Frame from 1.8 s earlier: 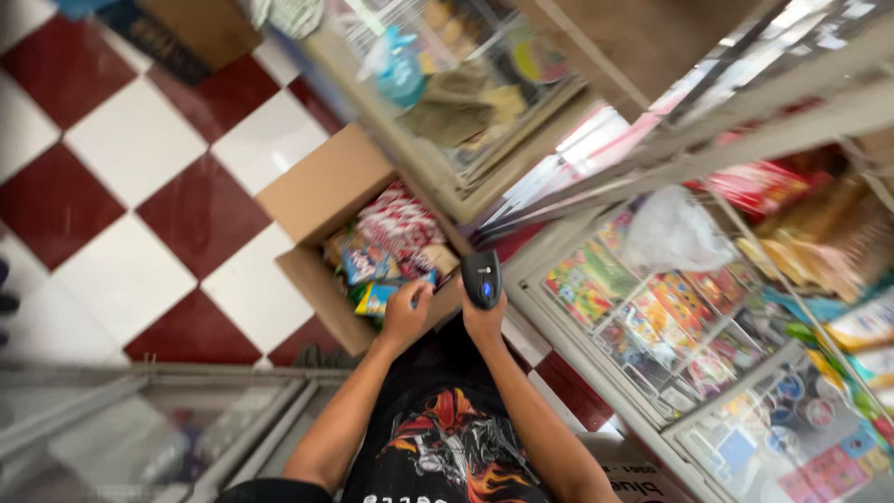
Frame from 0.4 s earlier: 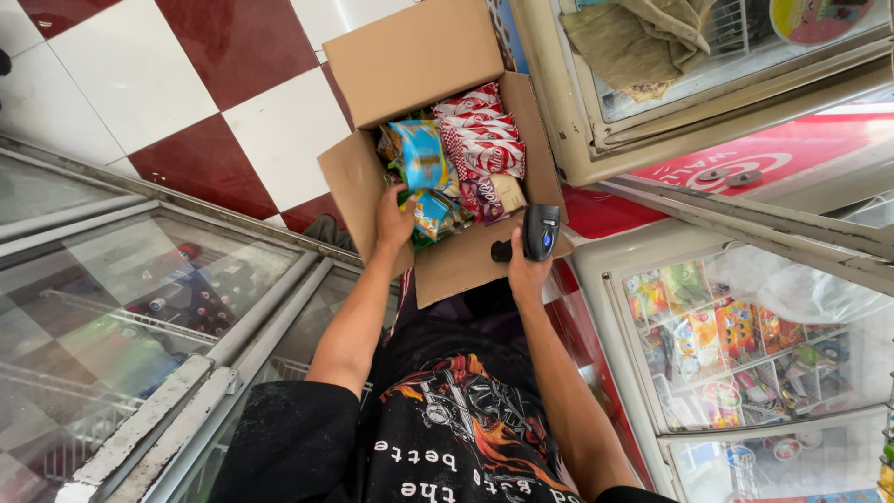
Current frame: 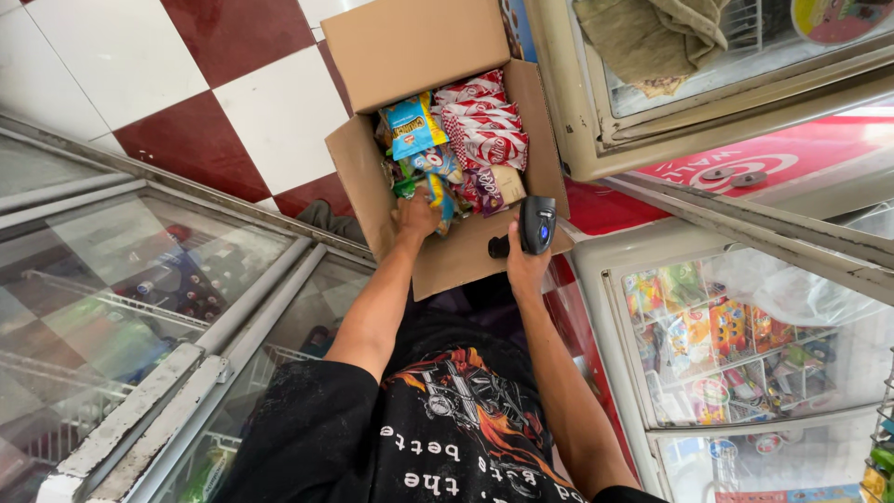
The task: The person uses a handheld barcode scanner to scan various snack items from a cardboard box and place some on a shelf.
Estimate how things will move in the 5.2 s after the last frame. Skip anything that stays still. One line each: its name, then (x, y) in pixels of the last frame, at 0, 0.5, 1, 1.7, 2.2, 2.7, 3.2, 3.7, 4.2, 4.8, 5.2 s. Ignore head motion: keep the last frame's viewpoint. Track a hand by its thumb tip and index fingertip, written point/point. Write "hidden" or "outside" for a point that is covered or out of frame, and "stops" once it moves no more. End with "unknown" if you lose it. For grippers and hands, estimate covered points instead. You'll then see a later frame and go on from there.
black handheld barcode scanner: (536, 225) (544, 232) (636, 286) (683, 383) (699, 415) (700, 393) (723, 409) (738, 436) (654, 408) (647, 399) (761, 458)
blue and yellow Crunchy snack bag: (439, 200) (458, 210) (571, 272) (612, 346) (663, 356) (651, 356) (674, 366) (748, 362) (792, 348) (779, 352) (696, 380)
left hand: (439, 212)/(427, 194) (446, 219)/(441, 197) (545, 289)/(549, 232) (609, 359)/(620, 318) (636, 397)/(669, 330) (643, 365)/(669, 302) (634, 411)/(684, 371) (667, 392)/(743, 376) (705, 383)/(793, 379) (722, 385)/(759, 366) (651, 373)/(680, 365)
right hand: (513, 224)/(520, 214) (520, 233)/(525, 224) (576, 283)/(595, 278) (620, 366)/(652, 361) (658, 403)/(674, 389) (655, 378)/(659, 378) (665, 395)/(683, 381) (702, 424)/(708, 422) (617, 415)/(621, 404) (608, 406)/(605, 400) (693, 430)/(737, 418)

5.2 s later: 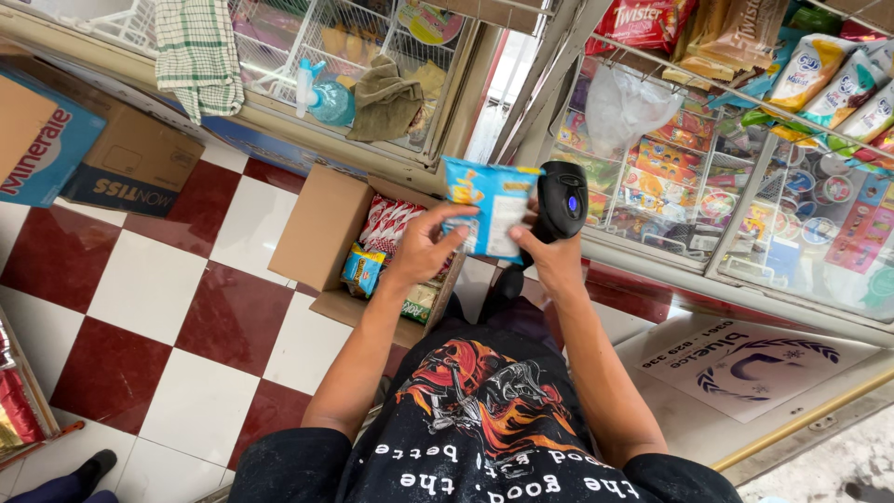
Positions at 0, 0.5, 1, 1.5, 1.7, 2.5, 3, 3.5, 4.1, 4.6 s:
black handheld barcode scanner: (562, 200) (570, 216) (687, 234) outside outside hidden hidden hidden hidden hidden
blue and yellow Crunchy snack bag: (489, 210) (502, 207) (648, 190) outside outside hidden hidden hidden hidden hidden
left hand: (466, 232)/(474, 213) (501, 239)/(496, 203) (616, 207)/(613, 177) outside outside unknown
right hand: (513, 230)/(530, 199) (531, 228)/(533, 219) (639, 237)/(653, 224) outside outside unknown

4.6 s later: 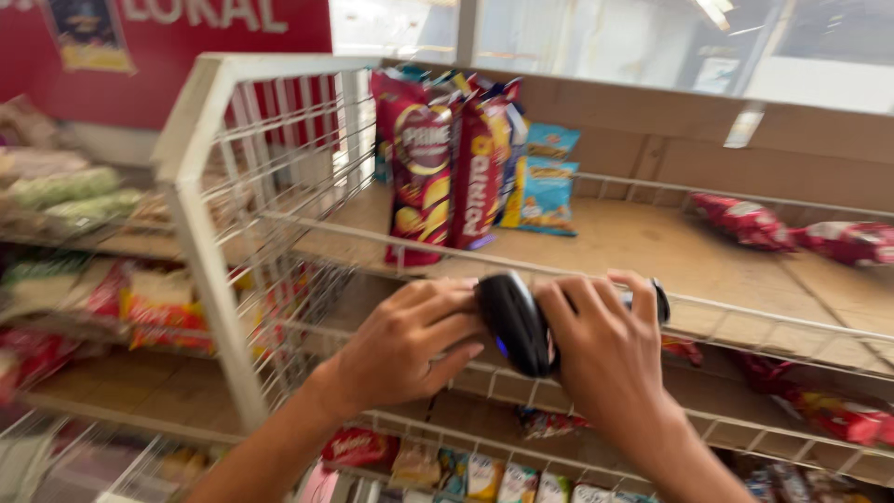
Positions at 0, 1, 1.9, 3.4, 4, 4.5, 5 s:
black handheld barcode scanner: (517, 324) outside outside outside outside outside outside
left hand: (476, 349)/(479, 326) outside outside outside outside outside outside
right hand: (547, 323)/(541, 299) outside outside outside outside outside outside

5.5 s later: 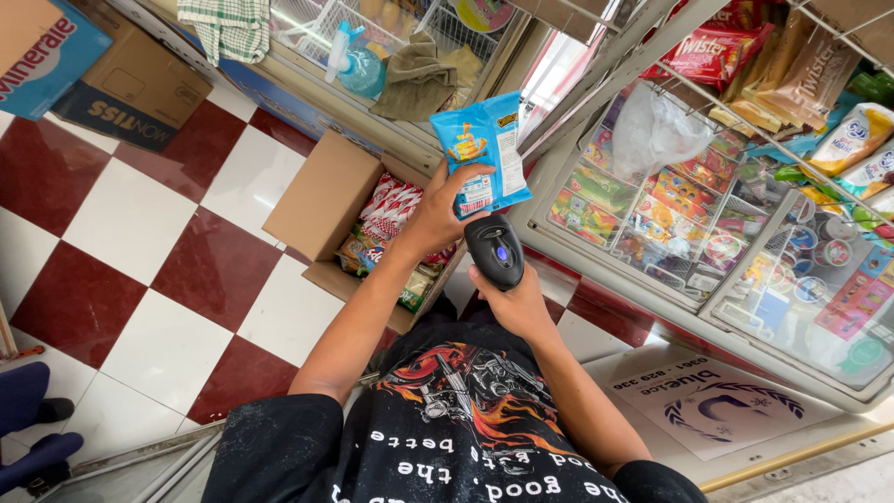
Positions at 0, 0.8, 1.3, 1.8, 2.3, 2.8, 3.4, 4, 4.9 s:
black handheld barcode scanner: (494, 251) (498, 247) (497, 250) (595, 228) (679, 240) outside hidden hidden hidden
blue and yellow Crunchy snack bag: (482, 155) (484, 150) (485, 154) (517, 210) (647, 216) outside hidden hidden hidden
left hand: (491, 215)/(489, 170) (473, 206)/(486, 162) (475, 215)/(489, 162) (492, 210)/(497, 177) (625, 249)/(648, 191) outside unknown
right hand: (471, 273)/(481, 271) (475, 269)/(484, 265) (475, 272)/(486, 267) (559, 240)/(568, 216) (639, 228)/(655, 222) outside unknown

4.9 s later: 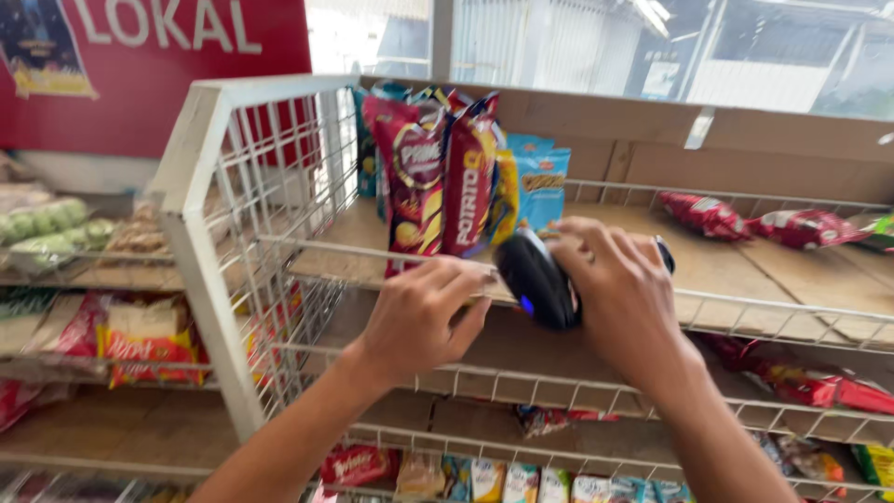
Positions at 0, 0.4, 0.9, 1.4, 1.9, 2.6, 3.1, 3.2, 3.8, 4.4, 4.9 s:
black handheld barcode scanner: (536, 279) outside outside outside outside outside outside outside outside outside outside
left hand: (482, 303)/(480, 284) outside outside outside outside outside outside outside outside outside outside
right hand: (562, 297)/(552, 253) outside outside outside outside outside outside outside outside outside outside

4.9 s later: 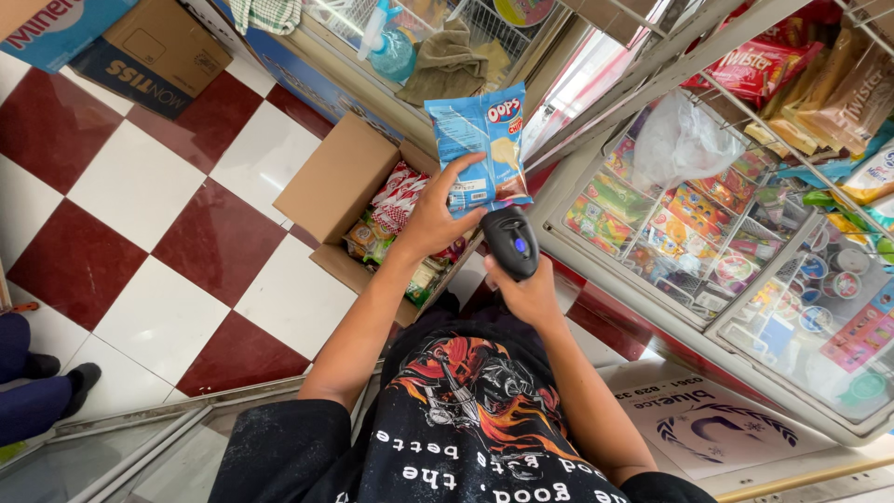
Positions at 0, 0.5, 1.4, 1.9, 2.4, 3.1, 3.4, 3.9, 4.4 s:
black handheld barcode scanner: (510, 242) (501, 244) (657, 243) (688, 277) (707, 285) outside outside outside hidden
blue Oops cassava chips bag: (479, 151) (486, 146) (598, 207) (614, 217) (676, 224) outside outside hidden hidden
left hand: (486, 214)/(482, 157) (495, 210)/(489, 155) (563, 253)/(573, 209) (558, 252)/(590, 212) (657, 272)/(657, 174) outside outside unknown
right hand: (489, 260)/(493, 262) (478, 264)/(487, 265) (599, 236)/(626, 228) (641, 261)/(658, 252) (664, 269)/(670, 272) outside outside outside unknown

